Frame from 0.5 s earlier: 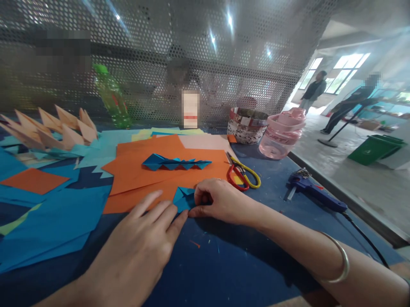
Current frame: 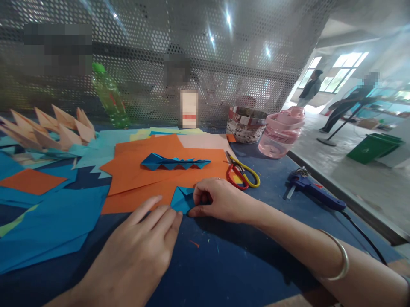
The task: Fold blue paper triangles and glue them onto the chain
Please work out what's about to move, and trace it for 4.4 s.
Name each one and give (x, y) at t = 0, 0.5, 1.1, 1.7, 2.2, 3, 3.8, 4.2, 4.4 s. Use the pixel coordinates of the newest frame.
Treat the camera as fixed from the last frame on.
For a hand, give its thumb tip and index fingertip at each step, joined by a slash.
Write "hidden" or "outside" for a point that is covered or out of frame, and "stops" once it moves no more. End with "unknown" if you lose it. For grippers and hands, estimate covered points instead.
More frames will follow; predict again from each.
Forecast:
small folded blue paper: (184, 200) (186, 200) (188, 192) (187, 193) (186, 193) (187, 192) stops
left hand: (163, 235)/(182, 219) (160, 235)/(186, 217) (159, 231)/(187, 213) (157, 219)/(186, 210) (155, 216)/(185, 213) (158, 217)/(191, 209) stops
right hand: (189, 215)/(198, 207) (202, 206)/(199, 198) (204, 197)/(196, 201) (195, 209)/(193, 206) (191, 197)/(199, 199) (194, 197)/(200, 199) (195, 200)/(199, 195) (199, 199)/(200, 191) (203, 197)/(201, 191)

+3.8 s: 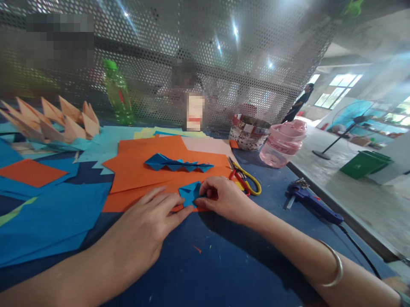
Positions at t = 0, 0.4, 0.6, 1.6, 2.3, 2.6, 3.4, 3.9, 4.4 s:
small folded blue paper: (190, 194) (192, 195) (193, 195) (194, 195) (197, 199) (198, 201) (196, 196) (192, 197) (192, 196)
left hand: (160, 220)/(193, 213) (161, 218)/(193, 213) (161, 218)/(192, 214) (162, 216)/(190, 216) (162, 212)/(189, 214) (165, 215)/(191, 208) (172, 217)/(194, 207) (170, 213)/(190, 209) (175, 216)/(191, 213)
right hand: (198, 203)/(202, 199) (202, 203)/(203, 195) (206, 201)/(204, 194) (207, 202)/(203, 193) (204, 192)/(201, 196) (213, 186)/(199, 191) (199, 202)/(201, 204) (200, 200)/(199, 204) (202, 200)/(199, 205)

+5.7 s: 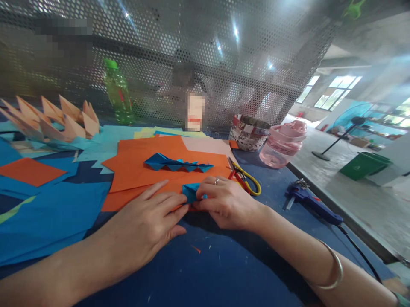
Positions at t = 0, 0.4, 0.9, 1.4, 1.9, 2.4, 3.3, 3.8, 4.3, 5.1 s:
small folded blue paper: (192, 194) (192, 195) (191, 195) (195, 196) (192, 195) (193, 193) (192, 195) (194, 196) (194, 194) (199, 199)
left hand: (185, 224)/(190, 211) (186, 224)/(189, 211) (185, 224)/(190, 212) (184, 223)/(190, 210) (181, 221)/(193, 206) (180, 221)/(190, 202) (183, 220)/(189, 208) (185, 221)/(188, 207) (191, 230)/(192, 210) (190, 228)/(189, 208)
right hand: (204, 203)/(196, 210) (205, 205)/(204, 213) (208, 205)/(201, 215) (210, 192)/(199, 195) (202, 203)/(195, 205) (204, 203)/(199, 207) (206, 207)/(198, 212) (211, 207)/(201, 217) (212, 208)/(202, 216) (218, 196)/(196, 198)

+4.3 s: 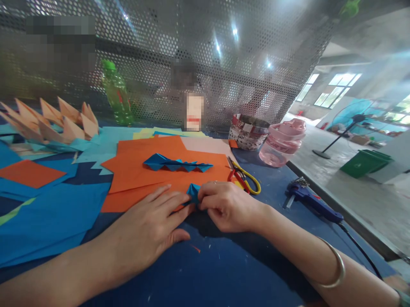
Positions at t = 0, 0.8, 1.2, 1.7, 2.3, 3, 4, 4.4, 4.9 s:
small folded blue paper: (193, 194) (198, 199) (198, 202) (193, 195) (193, 195) (192, 193) (192, 194) (197, 195) (192, 191)
left hand: (191, 230)/(192, 210) (190, 228)/(189, 208) (191, 233)/(201, 206) (187, 231)/(195, 208) (185, 231)/(194, 212) (182, 231)/(194, 213) (184, 228)/(193, 214) (184, 228)/(196, 212) (183, 227)/(192, 204)
right hand: (211, 207)/(202, 216) (217, 195)/(196, 198) (209, 200)/(204, 204) (205, 197)/(201, 200) (208, 199)/(201, 206) (210, 202)/(202, 210) (210, 204)/(203, 213) (212, 190)/(196, 191) (202, 200)/(197, 202)

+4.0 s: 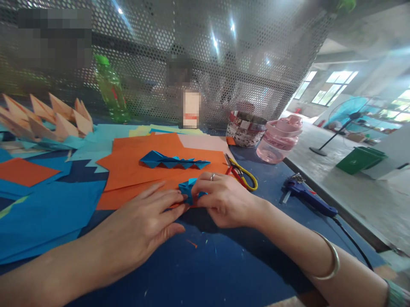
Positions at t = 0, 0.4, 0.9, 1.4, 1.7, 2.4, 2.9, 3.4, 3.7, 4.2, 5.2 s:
left hand: (181, 224)/(190, 210) (181, 224)/(193, 209) (180, 223)/(189, 200) (181, 227)/(193, 206) (180, 224)/(190, 205) (179, 223)/(186, 205) (179, 222)/(188, 200) (181, 222)/(186, 205) (182, 222)/(188, 204) stops
right hand: (207, 200)/(200, 209) (208, 186)/(193, 188) (199, 197)/(194, 198) (199, 195)/(195, 197) (200, 195)/(189, 197) (202, 196)/(193, 202) (203, 200)/(194, 206) (205, 200)/(197, 207) (206, 199)/(193, 198) (203, 199)/(197, 205) (208, 200)/(201, 210)

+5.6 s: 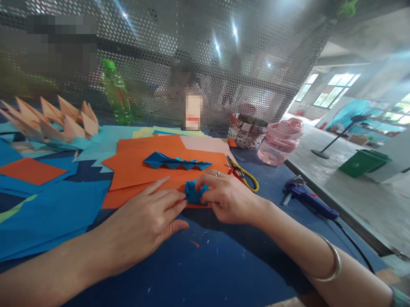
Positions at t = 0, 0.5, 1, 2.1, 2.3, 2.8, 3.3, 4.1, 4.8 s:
small folded blue paper: (195, 193) (197, 192) (184, 192) (185, 201) (186, 199) (187, 195) (187, 194) (185, 196) (185, 205)
left hand: (186, 222)/(189, 207) (183, 221)/(190, 207) (179, 196)/(177, 186) (171, 198)/(174, 205) (172, 199)/(175, 207) (182, 194)/(179, 200) (184, 195)/(185, 193) (181, 194)/(180, 208) (178, 199)/(179, 213)
right hand: (212, 197)/(207, 209) (204, 185)/(206, 187) (194, 191)/(196, 191) (196, 197)/(192, 203) (198, 203)/(193, 205) (194, 198)/(201, 202) (193, 200)/(196, 195) (187, 195)/(188, 191) (186, 197)/(186, 200)

